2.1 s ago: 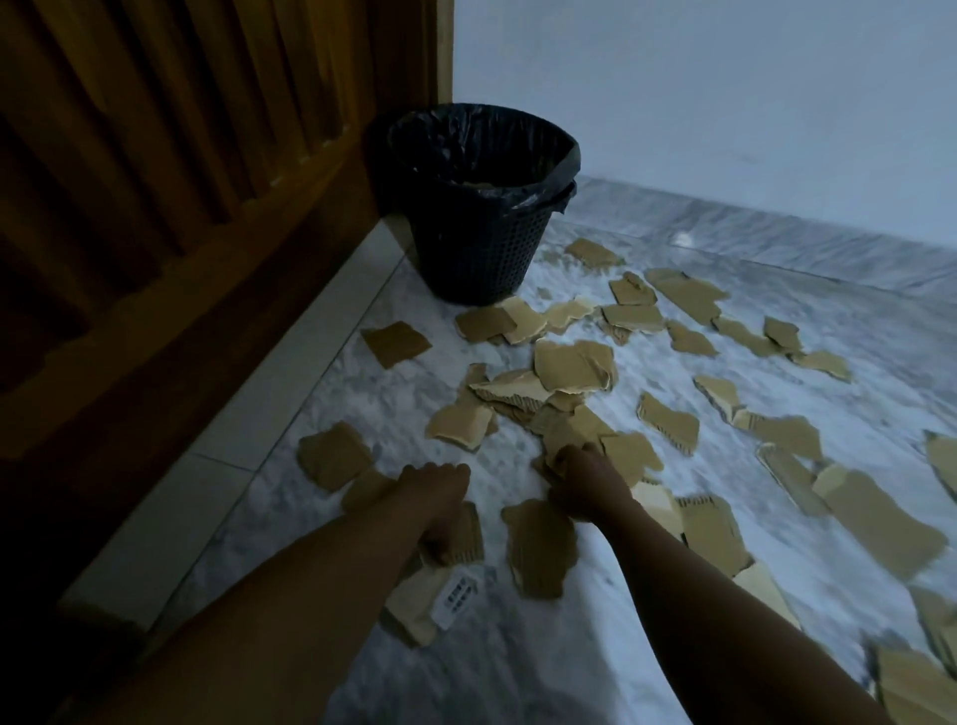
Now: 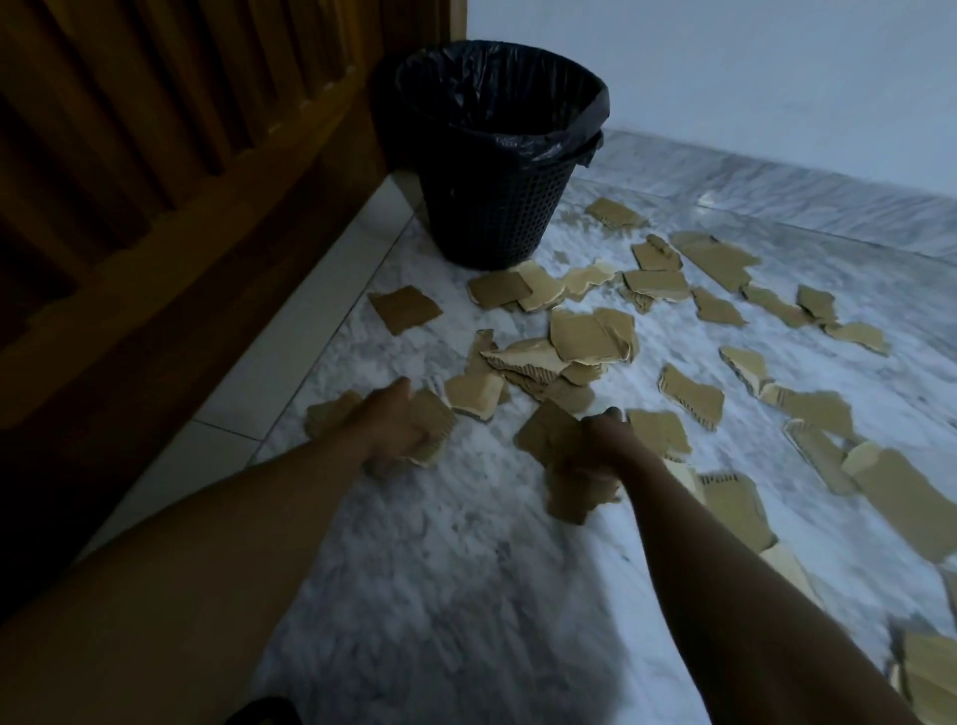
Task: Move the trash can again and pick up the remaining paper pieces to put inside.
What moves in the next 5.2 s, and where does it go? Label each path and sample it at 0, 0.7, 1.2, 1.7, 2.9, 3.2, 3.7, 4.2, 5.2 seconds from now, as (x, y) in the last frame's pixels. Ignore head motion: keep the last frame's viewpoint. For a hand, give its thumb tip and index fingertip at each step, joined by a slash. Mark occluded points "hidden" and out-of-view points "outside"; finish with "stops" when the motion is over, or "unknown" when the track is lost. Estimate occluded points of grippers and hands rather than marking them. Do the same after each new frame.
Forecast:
bunch of cardboard scraps with white label: (414, 429) (433, 459) (473, 469) (477, 469) (481, 422) (484, 421) (512, 424) (558, 435) (545, 383)
bunch of torn cardboard scraps: (565, 460) (555, 470) (603, 486) (619, 462) (602, 457) (582, 465) (692, 511) (762, 546) (566, 502)
left hand: (427, 428)/(406, 387) (449, 459)/(436, 413) (482, 472)/(475, 416) (481, 474)/(480, 429) (482, 433)/(483, 382) (484, 430)/(482, 379) (517, 435)/(515, 391) (554, 448)/(558, 397) (554, 396)/(540, 347)
right hand: (560, 456)/(588, 441) (550, 454)/(572, 455) (593, 472)/(620, 465) (606, 453)/(618, 441) (584, 448)/(609, 434) (579, 452)/(606, 420) (692, 492)/(738, 506) (743, 522)/(765, 540) (549, 481)/(570, 474)

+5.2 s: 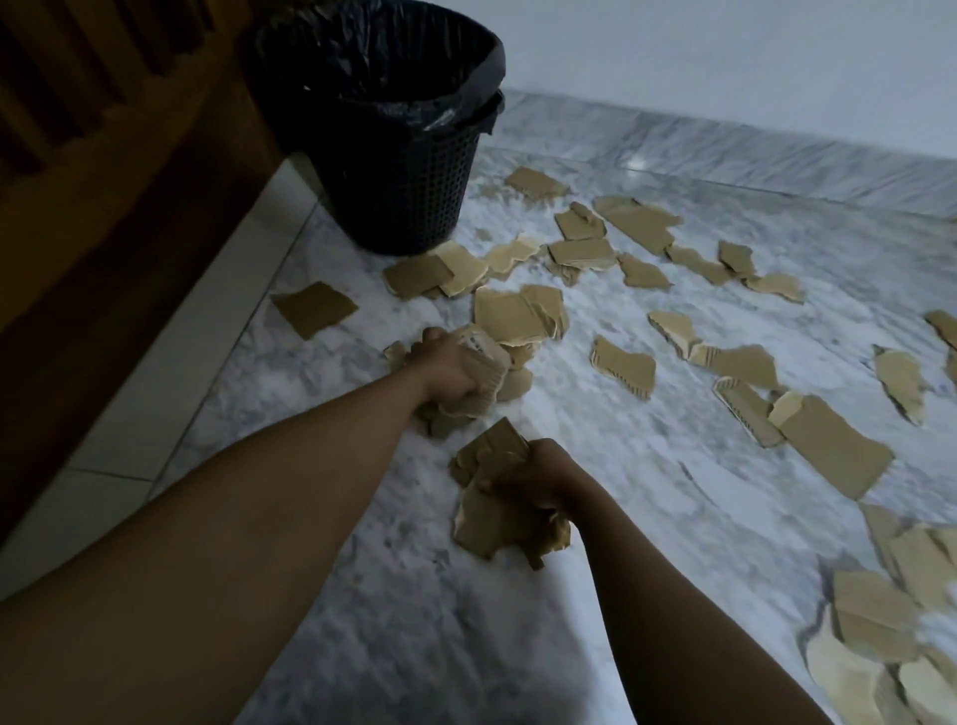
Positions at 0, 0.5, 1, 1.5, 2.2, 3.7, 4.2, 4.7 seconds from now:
bunch of cardboard scraps with white label: (473, 374) (498, 367) (378, 425) (330, 400) (402, 363) (420, 375) (346, 326) (361, 321)
bunch of torn cardboard scraps: (505, 496) (504, 493) (508, 493) (427, 496) (502, 491) (508, 376) (533, 382) (502, 357)
left hand: (482, 386)/(465, 335) (495, 380)/(479, 341) (385, 447)/(372, 404) (343, 404)/(296, 352) (419, 356)/(371, 337) (432, 360)/(397, 338) (361, 321)/(319, 275) (373, 326)/(352, 287)
right hand: (484, 478)/(508, 466) (480, 470)/(508, 468) (485, 475)/(509, 461) (417, 459)/(429, 447) (475, 474)/(484, 447) (489, 365)/(521, 326) (516, 370)/(547, 356) (478, 336)/(514, 332)

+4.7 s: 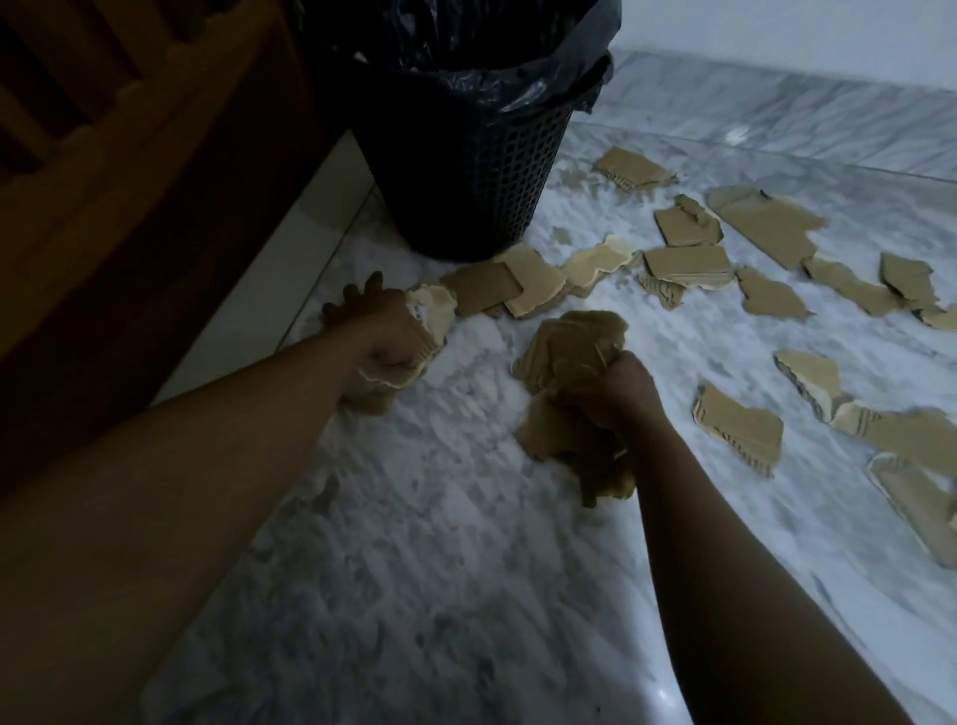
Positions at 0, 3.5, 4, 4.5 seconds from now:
bunch of torn cardboard scraps: (576, 404) (602, 369) (544, 322) (545, 351)
right hand: (548, 378)/(593, 369) (599, 333)/(606, 332) (525, 287)/(548, 278) (535, 318)/(537, 320)

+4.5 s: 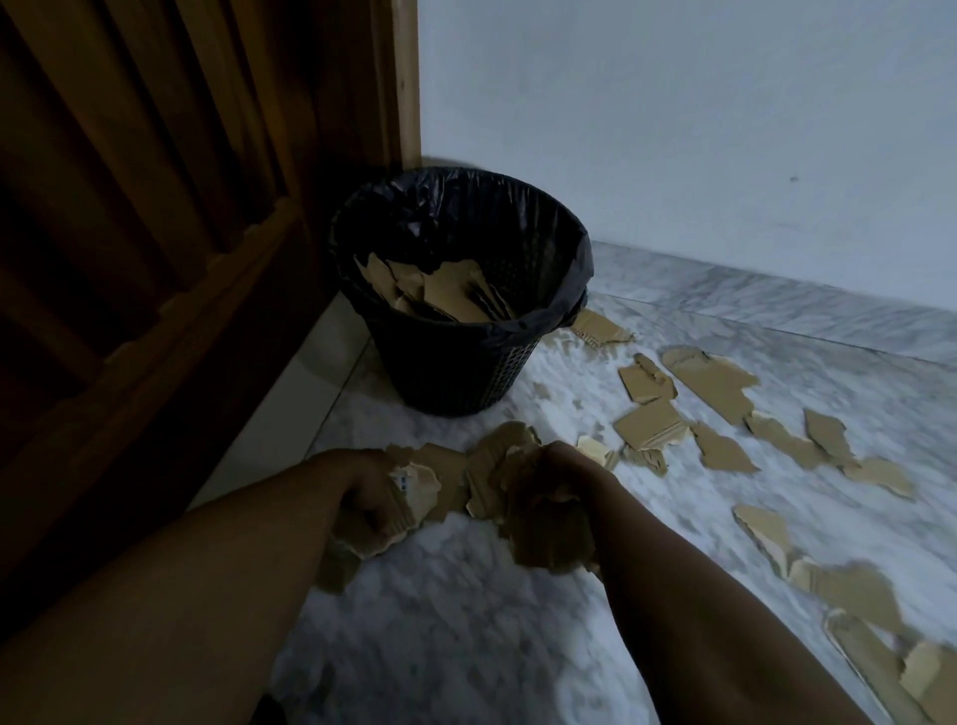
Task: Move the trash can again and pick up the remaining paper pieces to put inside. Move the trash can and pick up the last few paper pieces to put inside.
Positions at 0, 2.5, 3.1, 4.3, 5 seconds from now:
black trash can with liner: (461, 288) (461, 288) (461, 288) outside outside
bunch of cardboard scraps with white label: (389, 508) (526, 49) (407, 270) hidden hidden
bunch of torn cardboard scraps: (531, 501) (677, 55) (472, 285) hidden hidden
left hand: (389, 530)/(382, 466) (590, 63)/(526, 51) (426, 216)/(364, 200) outside outside
right hand: (524, 478)/(524, 474) (649, 2)/outside (531, 219)/(594, 220) outside outside

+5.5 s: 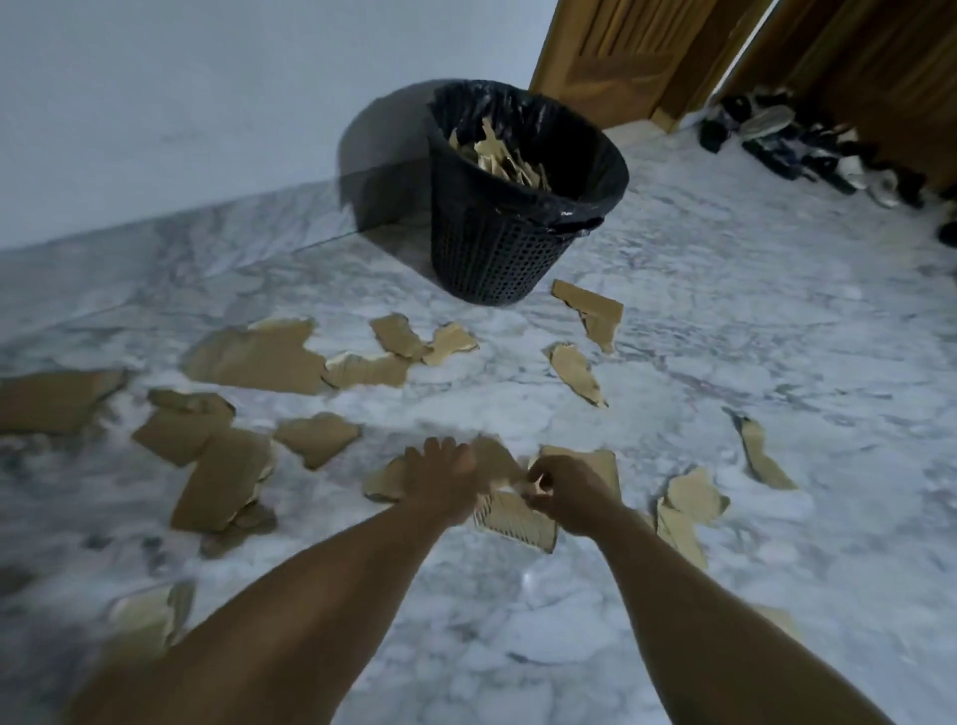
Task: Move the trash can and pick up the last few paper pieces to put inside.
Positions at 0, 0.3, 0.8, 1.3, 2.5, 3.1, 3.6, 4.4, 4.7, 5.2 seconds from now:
small stack of cardboard pieces: (471, 466) (446, 428) (410, 462) (401, 473) (360, 447) (266, 468) (192, 400) (169, 414) (241, 438) (244, 439)
stack of corrugated cardboard pieces: (519, 513) (501, 503) (493, 483) (549, 496) (394, 542) (398, 543) (252, 546) (163, 644) (187, 657) (190, 671)
left hand: (477, 486)/(461, 459) (446, 444)/(424, 435) (409, 475)/(403, 481) (388, 496)/(374, 494) (353, 452)/(329, 442) (248, 465)/(220, 446) (184, 388)/(171, 375) (150, 412)/(139, 416) (229, 438)/(212, 397) (221, 444)/(203, 389)
right hand: (527, 501)/(532, 485) (494, 538)/(505, 481) (475, 484)/(488, 486) (547, 485)/(598, 474) (396, 528)/(409, 473) (386, 532)/(400, 485) (248, 530)/(285, 489) (126, 623)/(169, 569) (157, 624)/(173, 598) (146, 657)/(177, 580)

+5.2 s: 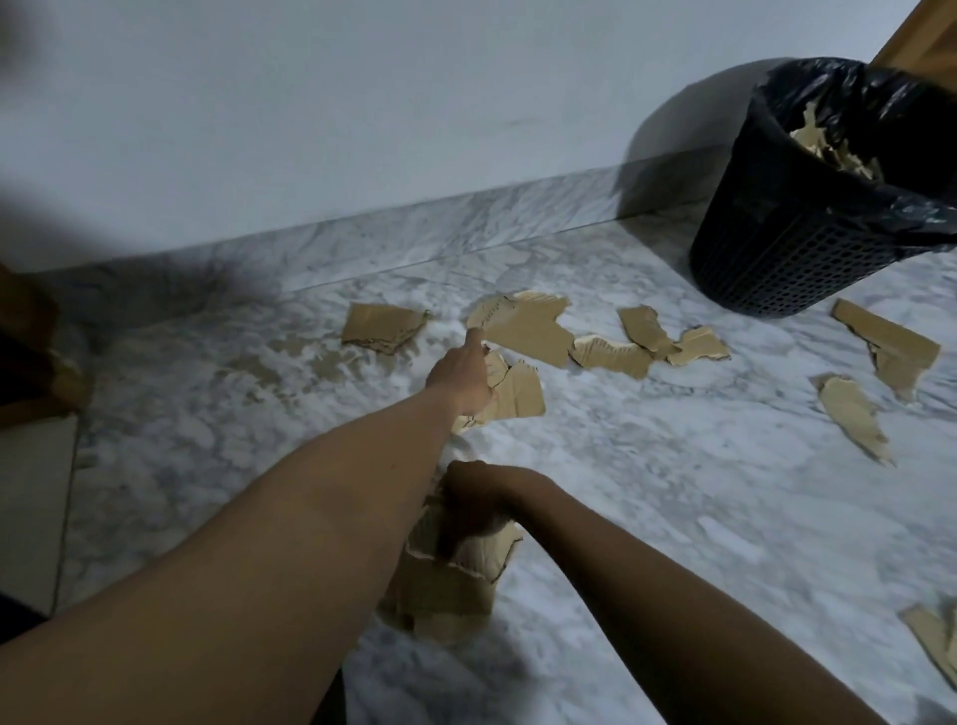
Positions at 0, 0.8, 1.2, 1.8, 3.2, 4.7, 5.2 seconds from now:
small stack of cardboard pieces: (502, 392) (418, 347) (420, 342) (435, 337) (639, 368) (765, 400) (875, 388)
stack of corrugated cardboard pieces: (453, 565) (518, 391) (505, 368) (593, 383) (748, 383) (866, 362) outside
left hand: (487, 390)/(480, 341) (413, 343)/(387, 308) (416, 349)/(394, 330) (419, 332)/(401, 321) (650, 376)/(645, 312) (752, 395)/(751, 355) (842, 379)/(866, 331)
right hand: (432, 540)/(446, 489) (515, 384)/(524, 373) (499, 346)/(516, 323) (579, 357)/(603, 347) (756, 363)/(764, 356) (898, 335)/(896, 367) outside

